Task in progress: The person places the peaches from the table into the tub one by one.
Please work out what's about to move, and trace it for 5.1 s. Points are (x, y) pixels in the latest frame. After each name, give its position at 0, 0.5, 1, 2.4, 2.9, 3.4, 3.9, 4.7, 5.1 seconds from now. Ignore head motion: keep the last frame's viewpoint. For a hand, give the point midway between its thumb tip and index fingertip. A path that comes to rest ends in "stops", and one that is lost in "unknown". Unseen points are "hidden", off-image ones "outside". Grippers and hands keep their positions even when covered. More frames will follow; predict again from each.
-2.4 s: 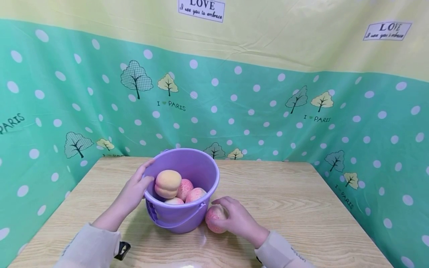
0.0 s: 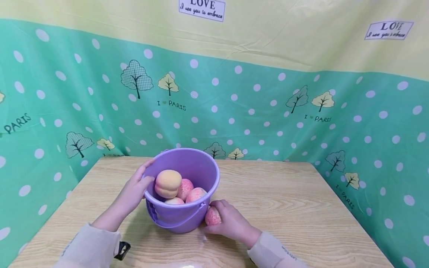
pink peach: (214, 217) (214, 218) (214, 217) (214, 217) (215, 217) (216, 219) (220, 221) (223, 220) (224, 219)
right hand: (204, 220) (204, 220) (203, 220) (204, 220) (205, 220) (207, 222) (210, 224) (213, 222) (213, 221)

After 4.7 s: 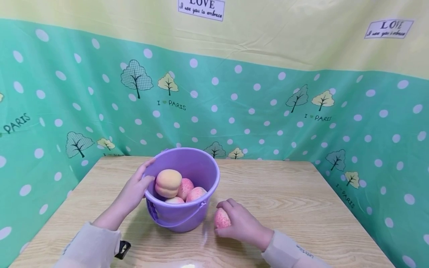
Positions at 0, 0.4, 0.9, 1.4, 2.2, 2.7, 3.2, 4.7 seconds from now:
pink peach: (223, 219) (224, 218) (224, 217) (224, 216) (226, 214) (226, 213) (227, 212) (229, 209)
right hand: (213, 221) (214, 221) (214, 220) (214, 218) (216, 217) (215, 215) (216, 215) (218, 212)

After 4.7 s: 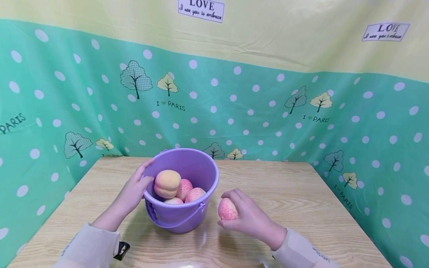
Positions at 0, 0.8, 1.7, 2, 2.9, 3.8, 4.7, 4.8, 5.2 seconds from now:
pink peach: (229, 210) (230, 208) (230, 203) (230, 201) (232, 197) (232, 191) (230, 186) (230, 186) (227, 185)
right hand: (218, 212) (218, 210) (219, 205) (219, 203) (221, 198) (220, 192) (218, 188) (217, 188) (214, 187)

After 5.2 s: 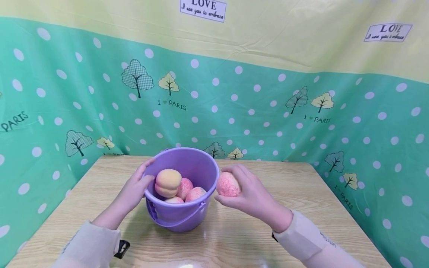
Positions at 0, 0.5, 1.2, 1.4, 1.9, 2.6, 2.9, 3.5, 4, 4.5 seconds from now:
pink peach: (228, 185) (225, 183) (221, 181) (219, 180) (217, 178) (212, 172) (209, 170) (203, 167) (199, 165) hidden
right hand: (215, 187) (213, 185) (208, 182) (207, 181) (204, 180) (199, 173) (197, 172) (191, 169) (187, 167) unknown

